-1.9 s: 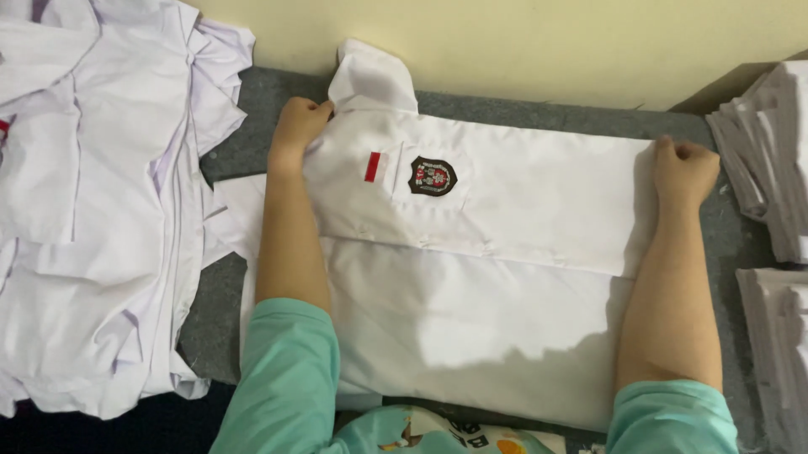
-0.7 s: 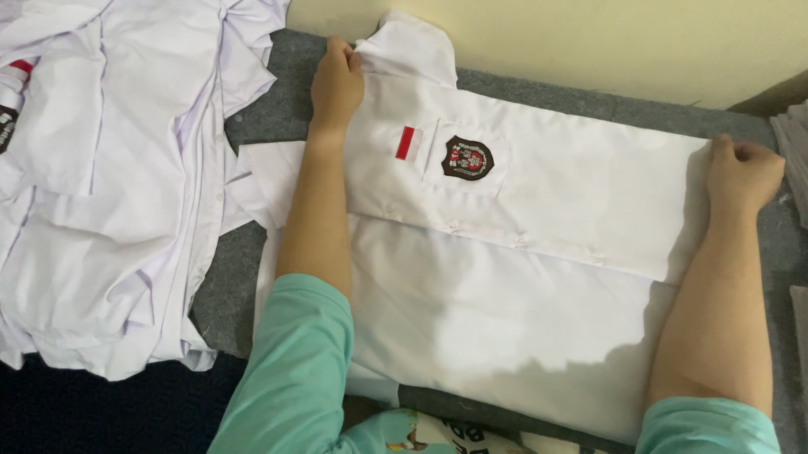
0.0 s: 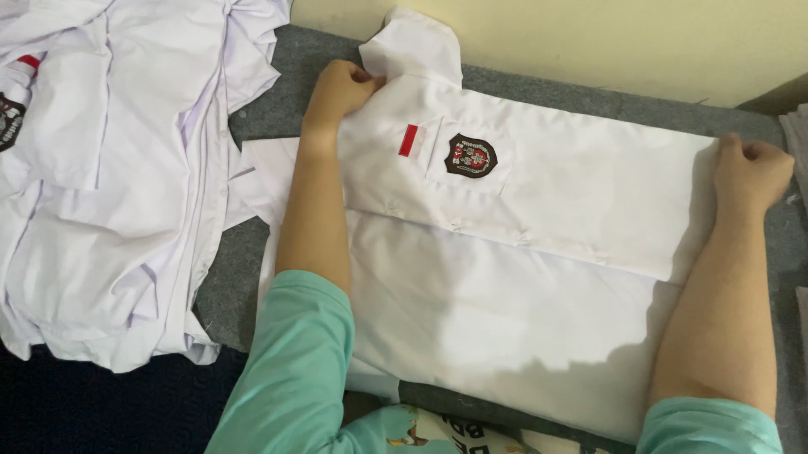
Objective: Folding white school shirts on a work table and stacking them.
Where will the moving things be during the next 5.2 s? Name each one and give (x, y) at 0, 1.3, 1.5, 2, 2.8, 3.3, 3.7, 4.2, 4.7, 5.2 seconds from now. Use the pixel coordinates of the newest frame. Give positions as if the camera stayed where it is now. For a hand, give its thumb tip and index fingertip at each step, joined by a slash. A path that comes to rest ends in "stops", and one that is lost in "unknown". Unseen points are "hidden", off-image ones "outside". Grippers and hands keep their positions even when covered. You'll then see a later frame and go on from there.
white school shirt with crest pocket: (497, 241) (497, 236) (498, 235) (489, 231) (485, 234) (486, 231) (486, 234) (478, 234) (481, 233) (488, 232)
left hand: (381, 79)/(358, 95) (356, 52)/(348, 63) (356, 54)/(347, 69) (350, 54)/(340, 66) (277, 147)/(267, 167) (278, 155)/(266, 163) (277, 157)/(255, 152) (359, 90)/(326, 86) (355, 54)/(353, 63) (353, 46)/(352, 54)
right hand: (733, 140)/(731, 169) (733, 140)/(749, 170) (730, 138)/(736, 164) (732, 144)/(734, 166) (716, 197)/(721, 216) (729, 204)/(734, 223) (724, 214)/(725, 230) (721, 174)/(743, 187) (720, 143)/(753, 169) (734, 139)/(747, 169)

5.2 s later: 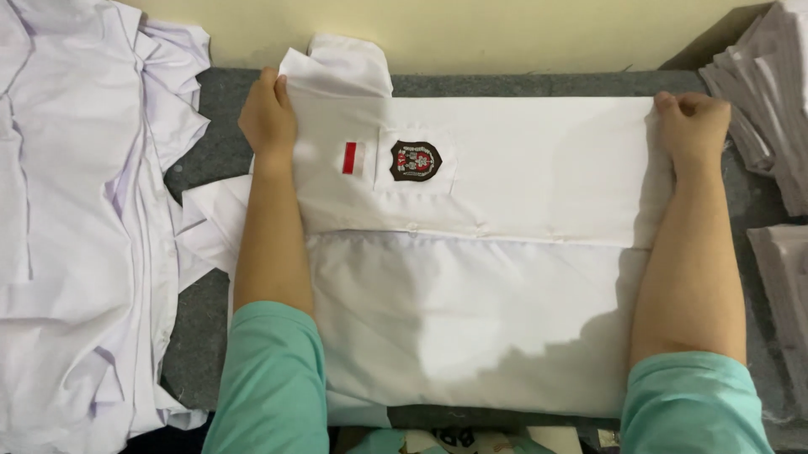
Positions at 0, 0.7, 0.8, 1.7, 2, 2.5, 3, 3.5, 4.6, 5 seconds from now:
right hand: (664, 98)/(682, 126) (671, 58)/(671, 48) unknown

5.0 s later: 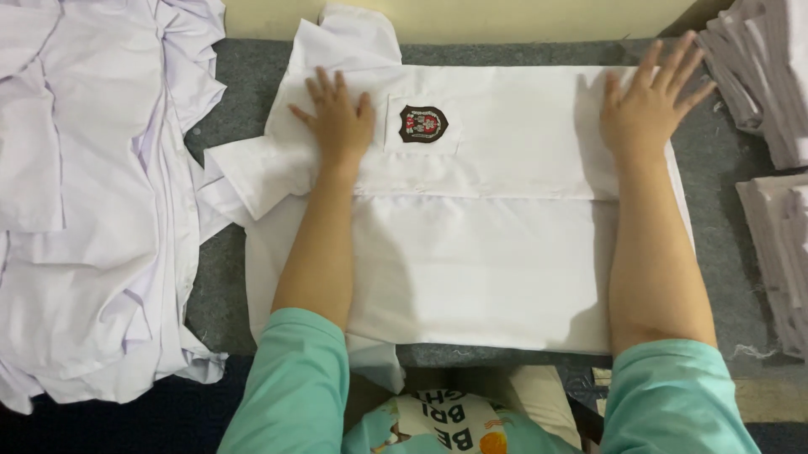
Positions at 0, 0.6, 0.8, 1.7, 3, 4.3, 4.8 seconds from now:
left hand: (366, 96)/(339, 73) (382, 92)/(371, 74) (349, 89)/(337, 73) (416, 105)/(394, 80) (353, 91)/(327, 75) (347, 88)/(332, 70) (328, 93)/(293, 77)
right hand: (608, 70)/(655, 43) (580, 89)/(598, 67) (617, 90)/(635, 70) (541, 100)/(569, 74) stops

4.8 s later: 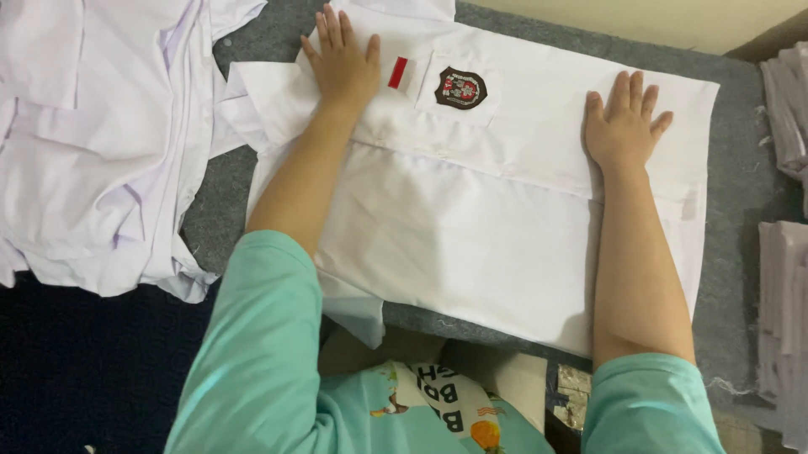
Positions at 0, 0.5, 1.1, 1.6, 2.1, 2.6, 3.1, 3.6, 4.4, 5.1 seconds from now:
left hand: (377, 36)/(345, 11) (528, 99)/(531, 66) (522, 92)/(515, 58) (525, 92)/(517, 57) (523, 94)/(515, 58) (529, 97)/(517, 60) (527, 98)/(517, 60) (558, 172)/(564, 173) (525, 99)/(536, 89) (522, 101)/(529, 72)
right hand: (598, 95)/(627, 74) (537, 105)/(539, 76) (659, 97)/(693, 80) (573, 91)/(587, 67) (672, 103)/(697, 86) (556, 99)/(573, 74) (662, 100)/(687, 84) (614, 97)/(629, 78) (588, 107)/(579, 98) (688, 117)/(717, 100)

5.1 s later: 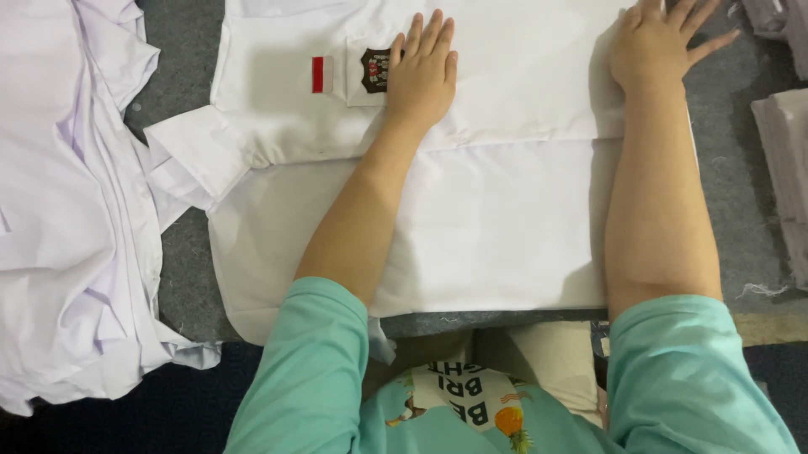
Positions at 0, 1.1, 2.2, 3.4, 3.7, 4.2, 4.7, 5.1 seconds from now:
left hand: (453, 53)/(450, 19) (454, 53)/(453, 20) (372, 23)/outside (451, 139)/(428, 90) (434, 244)/(416, 193) (317, 259)/(272, 234) (242, 263)/(231, 279) (229, 274)/(230, 279)
right hand: (634, 7)/outside (532, 18)/outside (525, 25)/outside (497, 108)/(516, 55) (446, 254)/(454, 201) (446, 269)/(453, 217) (445, 270)/(453, 216) (451, 272)/(455, 222)

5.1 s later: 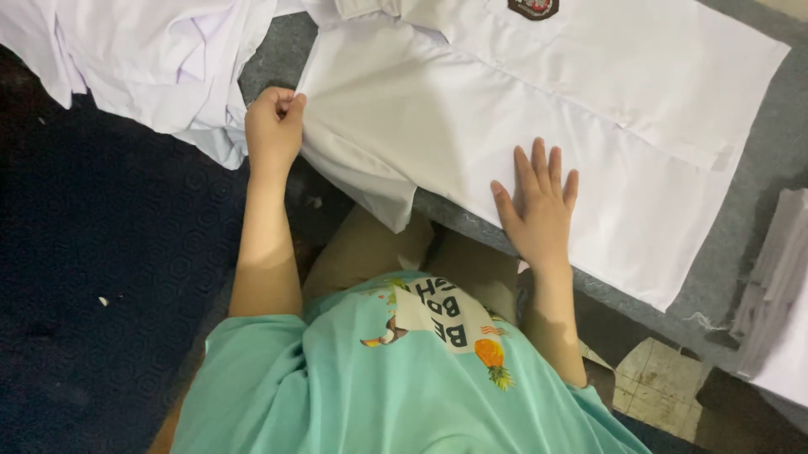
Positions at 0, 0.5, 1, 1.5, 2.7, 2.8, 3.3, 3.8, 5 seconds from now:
left hand: (300, 96)/(296, 101) (305, 93)/(296, 104) (296, 92)/(294, 102) (297, 103)/(290, 112) (437, 114)/(419, 68) (470, 145)/(463, 96) (469, 131)/(466, 94) (385, 93)/(370, 55) (282, 45)/(286, 30)
right hand: (494, 188)/(518, 153) (660, 264)/(687, 263) (670, 279)/(672, 291) (675, 290)/(680, 298) (548, 200)/(579, 175) (533, 186)/(564, 155) (587, 183)/(614, 159) (676, 220)/(720, 213) (586, 185)/(586, 168)

